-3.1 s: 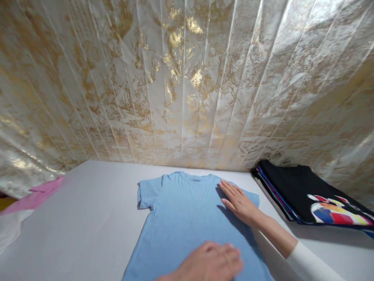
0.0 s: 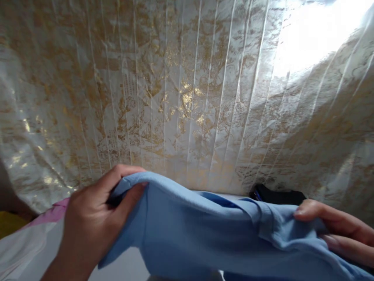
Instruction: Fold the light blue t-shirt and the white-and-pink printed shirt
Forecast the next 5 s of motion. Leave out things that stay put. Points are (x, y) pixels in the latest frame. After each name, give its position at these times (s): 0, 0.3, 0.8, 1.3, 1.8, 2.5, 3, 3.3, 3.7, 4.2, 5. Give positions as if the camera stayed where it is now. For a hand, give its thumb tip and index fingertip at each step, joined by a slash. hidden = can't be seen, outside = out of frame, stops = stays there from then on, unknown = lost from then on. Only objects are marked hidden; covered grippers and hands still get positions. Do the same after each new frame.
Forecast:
light blue t-shirt: (207, 238) (213, 232) (196, 255) stops
left hand: (145, 178)/(142, 175) (168, 164)/(168, 161) (181, 230)/(184, 216) (179, 206)/(177, 197) (178, 231)/(181, 216) (178, 268)/(181, 242) outside/(212, 280) outside outside (200, 233)/(202, 220) (187, 209)/(191, 205)
right hand: (316, 228)/(294, 212) (251, 189)/(242, 185) (216, 229)/(212, 218) (213, 214)/(213, 204) (199, 258)/(195, 232) (211, 276)/(207, 245) (217, 270)/(214, 240) outside/(216, 258) (230, 255)/(224, 234) (205, 223)/(204, 210) (202, 214)/(207, 204)

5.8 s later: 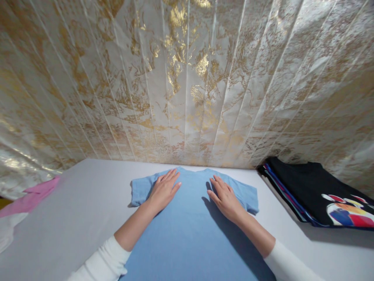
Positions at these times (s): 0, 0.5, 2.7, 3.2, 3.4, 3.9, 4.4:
light blue t-shirt: (195, 225) (195, 225) (190, 227) (202, 227) (201, 228) (202, 228) (203, 224)
left hand: (181, 184)/(181, 175) (189, 212)/(188, 193) unknown
right hand: (208, 191)/(209, 180) (215, 212)/(217, 193) (165, 176)/(158, 174) (192, 181)/(186, 177) (193, 179)/(188, 177) (189, 191)/(187, 178) (191, 196)/(184, 190)

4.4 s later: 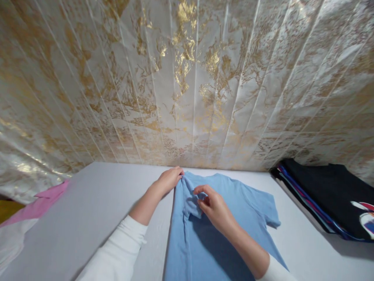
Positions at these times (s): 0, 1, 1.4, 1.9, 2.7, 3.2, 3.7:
light blue t-shirt: (215, 233) (215, 231) (216, 231) (216, 236) (235, 269) (235, 269) (240, 279)
left hand: (180, 178)/(184, 178) (182, 177)/(187, 179) (184, 177)/(188, 178) (184, 178)/(192, 176) (174, 266)/(183, 231) outside outside
right hand: (202, 203)/(194, 196) (202, 199)/(201, 196) (207, 193)/(207, 182) (207, 197)/(202, 184) outside outside outside

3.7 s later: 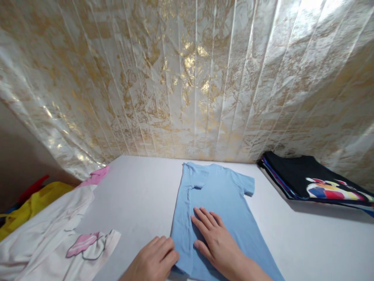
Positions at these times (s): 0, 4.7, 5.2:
light blue t-shirt: (220, 212) (205, 211) (211, 219)
right hand: (194, 242)/(189, 218) (186, 164)/(188, 161) (191, 205)/(179, 206)

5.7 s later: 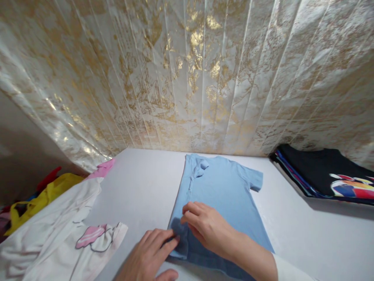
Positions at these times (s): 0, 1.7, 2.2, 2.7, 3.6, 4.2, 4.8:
left hand: (179, 274)/(180, 244) (172, 266)/(185, 256) (170, 234)/(185, 230) unknown
right hand: (191, 223)/(182, 225) (191, 203)/(185, 188) (185, 171)/(184, 163) (180, 168)/(183, 158) (206, 264)/(197, 229) (204, 260)/(194, 254) (185, 255)/(177, 257)

